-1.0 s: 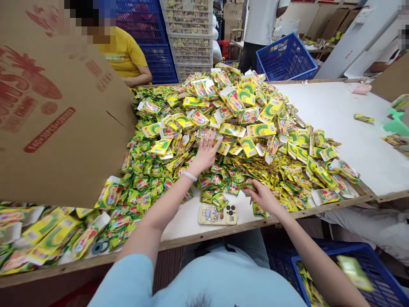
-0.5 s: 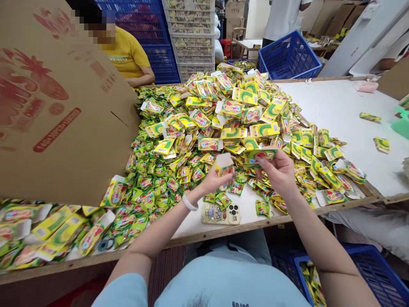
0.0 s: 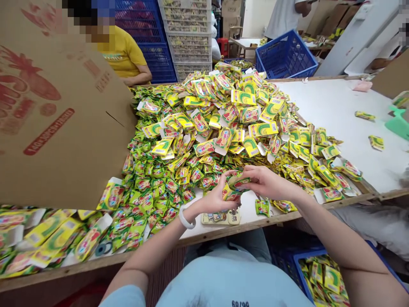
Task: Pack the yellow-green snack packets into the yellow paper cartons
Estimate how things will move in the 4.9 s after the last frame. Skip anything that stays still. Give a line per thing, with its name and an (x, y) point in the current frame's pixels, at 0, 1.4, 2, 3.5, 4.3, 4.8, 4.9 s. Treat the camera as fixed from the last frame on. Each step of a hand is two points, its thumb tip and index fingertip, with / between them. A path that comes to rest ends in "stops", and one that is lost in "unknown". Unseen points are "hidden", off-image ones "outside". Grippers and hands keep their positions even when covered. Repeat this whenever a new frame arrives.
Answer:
yellow paper carton: (206, 148) (206, 148) (206, 148) hidden (231, 196) (244, 209) (248, 204)
bunch of yellow-green snack packets: hidden hidden (225, 175) (243, 171) (236, 182) hidden hidden
left hand: (239, 206)/(236, 173) (208, 165)/(210, 163) (220, 167)/(223, 173) unknown
right hand: (240, 186)/(232, 187) (258, 153)/(263, 156) (227, 175)/(237, 182) (246, 179)/(244, 177) (237, 188)/(235, 193) (245, 216)/(248, 223) (250, 214)/(253, 223)

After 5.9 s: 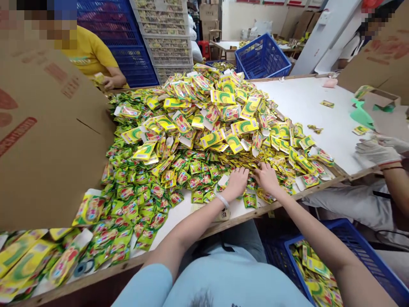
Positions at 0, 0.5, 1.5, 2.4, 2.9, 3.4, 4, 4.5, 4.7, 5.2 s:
yellow paper carton: (227, 182) (227, 182) (232, 186) (220, 174) (202, 164) (210, 169) (216, 178) (297, 111) hidden hidden
bunch of yellow-green snack packets: hidden (255, 165) hidden (242, 153) (232, 155) (226, 166) hidden hidden hidden hidden
left hand: (247, 179)/(251, 176) (231, 163)/(229, 162) (232, 182)/(228, 179) (234, 183)/(231, 185) (230, 181)/(225, 180) (231, 188)/(228, 178) (229, 202)/(232, 180) (203, 178)/(206, 170) (199, 167)/(203, 164) (217, 170)/(213, 166)
right hand: (255, 173)/(255, 173) (260, 164)/(258, 167) unknown

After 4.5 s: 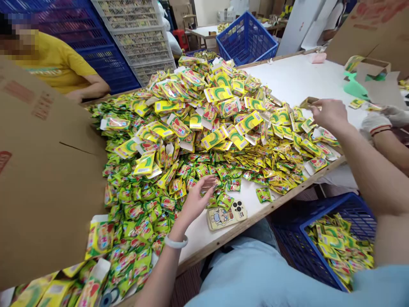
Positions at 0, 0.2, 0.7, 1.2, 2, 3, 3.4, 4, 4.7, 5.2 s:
yellow paper carton: (214, 137) (214, 137) (214, 137) (214, 137) (218, 137) (221, 189) (235, 193) hidden hidden hidden
bunch of yellow-green snack packets: hidden hidden (254, 163) (221, 171) (247, 154) (230, 176) hidden hidden hidden hidden
bunch of yellow-green snack packets: hidden hidden hidden hidden hidden hidden hidden hidden (240, 176) (271, 174)
left hand: (214, 187)/(215, 177) (206, 175)/(209, 171) (223, 173)/(219, 170) (217, 169)/(221, 177) (217, 147)/(215, 131) (235, 194)/(227, 170) (245, 201)/(238, 177) (229, 174)/(222, 169) (236, 168)/(240, 174) (249, 194)/(246, 177)
right hand: (298, 104)/(299, 112) (267, 139)/(275, 141) (259, 163)/(259, 167) (225, 168)/(231, 171) (247, 153)/(253, 158) (233, 177)/(228, 180) (246, 197)/(242, 196) (268, 163)/(275, 161) (240, 164)/(242, 164) (265, 174)/(262, 167)

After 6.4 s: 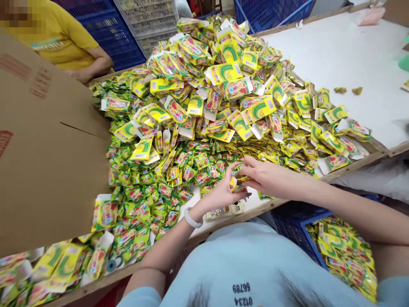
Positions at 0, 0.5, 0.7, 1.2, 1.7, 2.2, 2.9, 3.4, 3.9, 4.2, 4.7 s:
yellow paper carton: (234, 183) (237, 198) (242, 195) hidden hidden hidden hidden hidden hidden hidden hidden
bunch of yellow-green snack packets: hidden hidden hidden hidden (242, 171) (248, 165) (234, 175) (235, 181) (227, 163) (221, 175) hidden
yellow paper carton: hidden hidden hidden hidden hidden hidden (215, 163) (217, 171) (216, 180) (215, 185) (223, 198)
left hand: (247, 194)/(241, 163) (249, 213)/(243, 176) (255, 206)/(245, 169) (244, 171)/(248, 171) (235, 167)/(233, 177) (238, 160)/(239, 164) (215, 174)/(216, 164) (206, 177)/(209, 165) unknown
right hand: (245, 182)/(240, 180) (245, 204)/(242, 210) (256, 196)/(253, 203) (277, 144)/(279, 140) (252, 164)/(251, 167) (245, 168)/(240, 162) (237, 185)/(227, 182) (241, 187)/(228, 186) (233, 169)/(229, 166) (225, 176)/(218, 177) (236, 193)/(241, 201)

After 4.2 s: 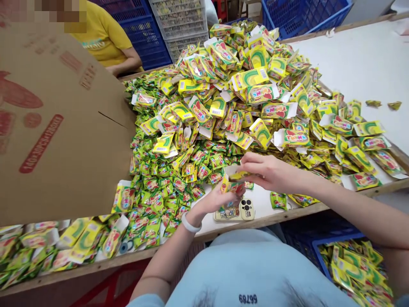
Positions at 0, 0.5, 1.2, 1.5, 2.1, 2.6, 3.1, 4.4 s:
yellow paper carton: (230, 185) (237, 199) hidden hidden hidden hidden hidden hidden
bunch of yellow-green snack packets: hidden hidden hidden (275, 164) (252, 169) (250, 162) (257, 161) (271, 149)
left hand: (238, 198)/(238, 194) (246, 220)/(249, 209) (254, 167)/(254, 162) (245, 160)/(241, 164) (258, 174)/(244, 168) (238, 162)/(240, 156) (254, 165)/(253, 159) (255, 180)/(249, 174)
right hand: (243, 176)/(235, 177) (253, 195)/(256, 204) (289, 159)/(293, 158) (282, 168)/(281, 175) (261, 169)/(264, 176) (260, 166)/(255, 171) (259, 169)/(259, 164) (267, 162)/(261, 158)

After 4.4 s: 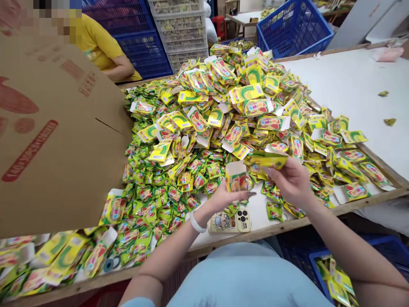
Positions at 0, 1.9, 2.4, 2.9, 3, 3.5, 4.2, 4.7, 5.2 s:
yellow paper carton: (236, 177) (237, 185) (247, 186) (258, 187) (340, 133) (380, 108) (380, 108) hidden hidden
bunch of yellow-green snack packets: hidden hidden hidden hidden hidden hidden hidden (268, 173) (239, 193)
right hand: (264, 174)/(258, 170) (239, 197)/(244, 194) (243, 203)/(236, 201) (277, 186)/(276, 188) (330, 151)/(334, 148) (270, 187)/(271, 185) (267, 181)/(262, 175) (272, 167)/(271, 172) (245, 183)/(240, 185)

